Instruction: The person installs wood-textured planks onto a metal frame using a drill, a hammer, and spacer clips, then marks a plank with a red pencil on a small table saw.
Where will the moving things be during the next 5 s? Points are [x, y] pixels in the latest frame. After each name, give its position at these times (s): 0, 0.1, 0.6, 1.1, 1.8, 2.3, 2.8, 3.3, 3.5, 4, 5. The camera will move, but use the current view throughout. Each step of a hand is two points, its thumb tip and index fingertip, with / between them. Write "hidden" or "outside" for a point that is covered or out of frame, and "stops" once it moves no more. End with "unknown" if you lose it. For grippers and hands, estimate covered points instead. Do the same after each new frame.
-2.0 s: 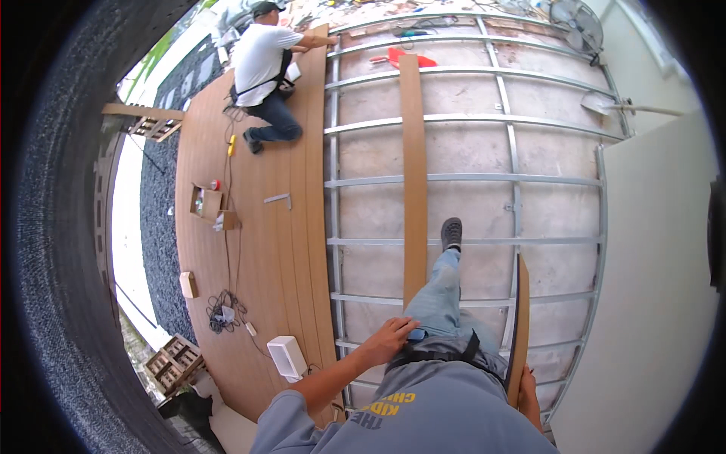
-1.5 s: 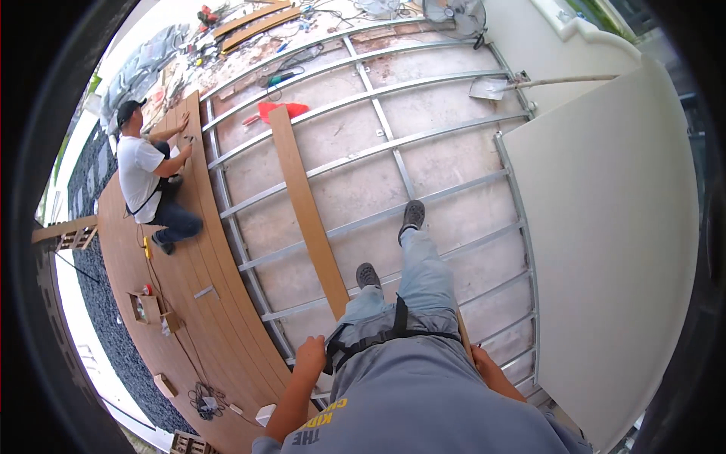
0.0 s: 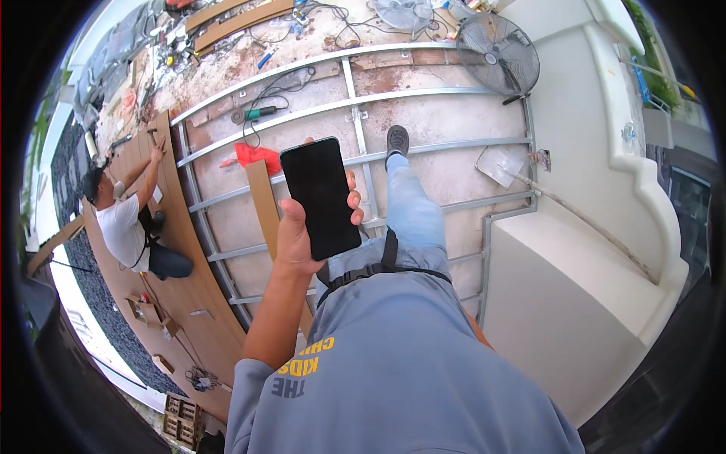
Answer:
short wood-textured plank: hidden hidden [471, 184] [425, 106] [420, 46] [415, 7] outside outside outside outside outside
black smartphone: [320, 199] [337, 155] [377, 9] outside outside hidden hidden hidden hidden hidden hidden
left hand: [270, 199]/[337, 156] [294, 154]/[341, 114] outside outside unknown
right hand: [450, 296]/[440, 303] [458, 282]/[448, 290] [491, 214]/[480, 223] [469, 151]/[459, 162] [438, 78]/[426, 85] [439, 9]/[431, 12] outside outside outside outside outside

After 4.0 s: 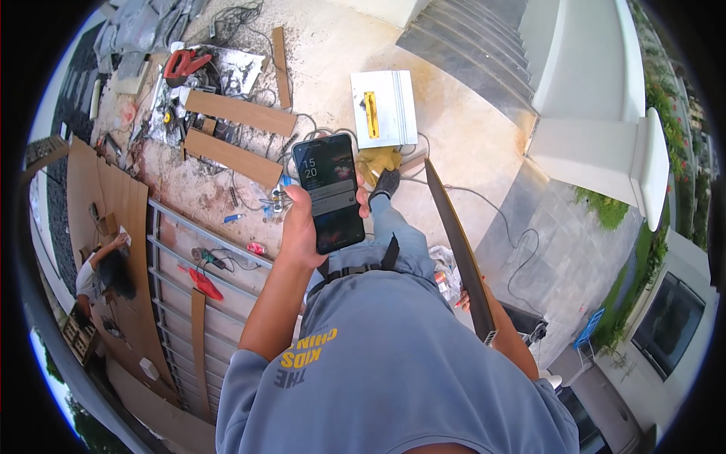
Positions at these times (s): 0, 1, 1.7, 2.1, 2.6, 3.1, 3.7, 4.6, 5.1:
short wood-textured plank: [463, 250] [454, 202] [426, 126] [410, 124] [408, 112] [404, 102] [374, 99] [355, 75] [361, 76]
black smartphone: [330, 193] hidden hidden [390, 286] hidden hidden hidden hidden hidden
red pencil: hidden hidden [446, 130] [430, 133] [433, 129] [426, 113] [386, 88] [372, 56] [377, 57]
left hand: [280, 182]/[355, 167] [349, 257]/[348, 249] [397, 273]/[381, 263] [399, 292]/[382, 277] [353, 183]/[353, 187] [352, 135]/[358, 137] [355, 139]/[355, 137] [350, 91]/[341, 86] [352, 90]/[344, 85]
right hand: [469, 277]/[465, 289] [476, 206]/[472, 225] [442, 124]/[448, 141] [426, 127]/[432, 143] [424, 122]/[433, 133] [417, 107]/[428, 116] [379, 91]/[388, 93] [365, 61]/[371, 62] [379, 63]/[378, 60]

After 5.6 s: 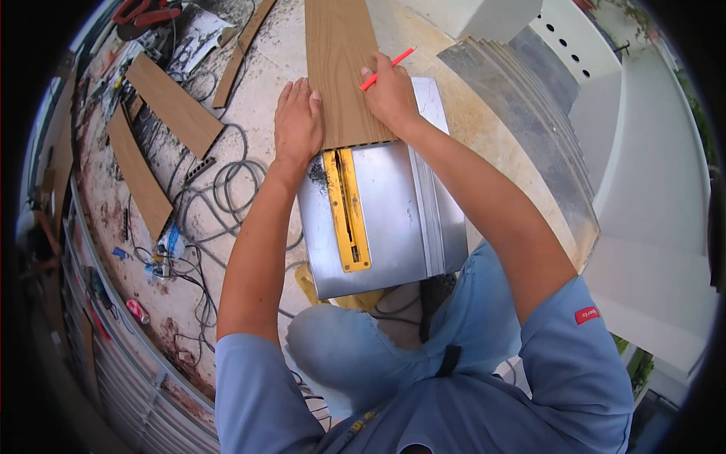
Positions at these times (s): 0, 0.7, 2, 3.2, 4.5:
short wood-textured plank: [345, 68] [360, 50] [361, 50] [353, 53] [363, 44]
red pencil: [387, 69] hidden hidden hidden [399, 90]
white power strip: [162, 263] [162, 263] [162, 263] [173, 267] [179, 281]
gray power cord with plug: hidden [283, 294] [283, 294] [283, 294] [286, 337]
left hand: [314, 92]/[305, 79] [337, 77]/[330, 74] [189, 267]/[190, 268] [190, 282]/[205, 287] [280, 314]/[276, 313]
right hand: [366, 70]/[378, 60] [410, 52]/[419, 64] [388, 48]/[398, 59] [382, 45]/[396, 63] [361, 106]/[360, 85]

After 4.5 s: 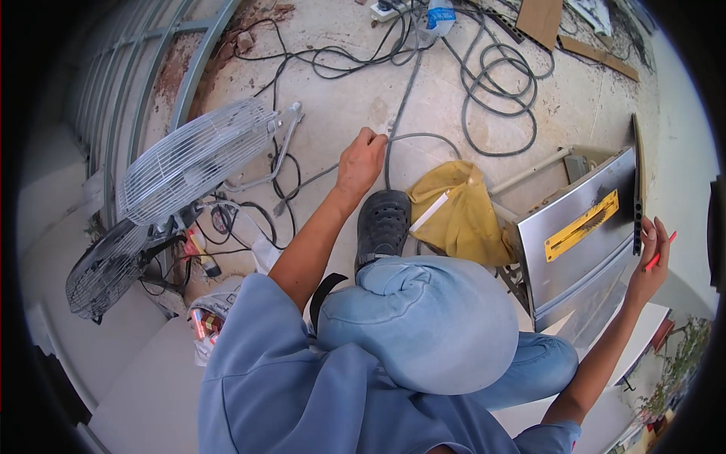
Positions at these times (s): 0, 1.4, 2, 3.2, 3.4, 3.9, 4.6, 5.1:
red pencil: [660, 252] outside outside outside outside outside [684, 271] [660, 237]
white power strip: [389, 8] outside outside [391, 8] [395, 8] [396, 3] outside [448, 2]
gray power cord with plug: [349, 161] [442, 33] [459, 26] [434, 82] [432, 83] [429, 89] [410, 105] [410, 105]
left hand: [385, 148]/[386, 142] [399, 10]/[386, 2] [395, 12]/[381, 2] outside outside outside/[381, 1] outside [626, 126]/[616, 112]
right hand: [653, 229]/[654, 218] outside outside outside outside outside [684, 246]/[680, 243] [613, 207]/[606, 201]

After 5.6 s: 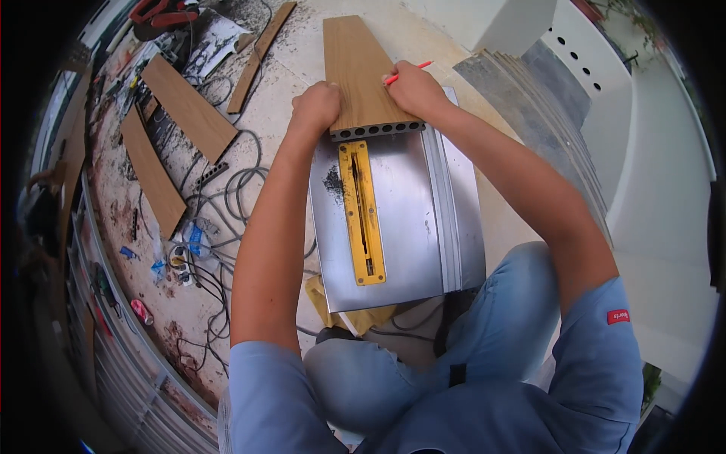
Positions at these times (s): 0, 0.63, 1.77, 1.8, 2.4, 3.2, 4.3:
short wood-textured plank: [361, 75] [363, 72] [360, 84] [360, 84] [361, 81] [364, 92] [360, 87]
red pencil: [407, 73] [415, 87] [415, 106] [415, 106] [416, 106] [419, 117] [415, 106]
left hand: [334, 86]/[329, 96] [338, 95]/[328, 84] [337, 113]/[321, 96] stops
right hand: [392, 78]/[400, 76] [392, 87]/[399, 75] [396, 106]/[401, 93] [395, 106]/[401, 92] [396, 106]/[401, 92] [397, 118]/[402, 103] [395, 107]/[399, 92]

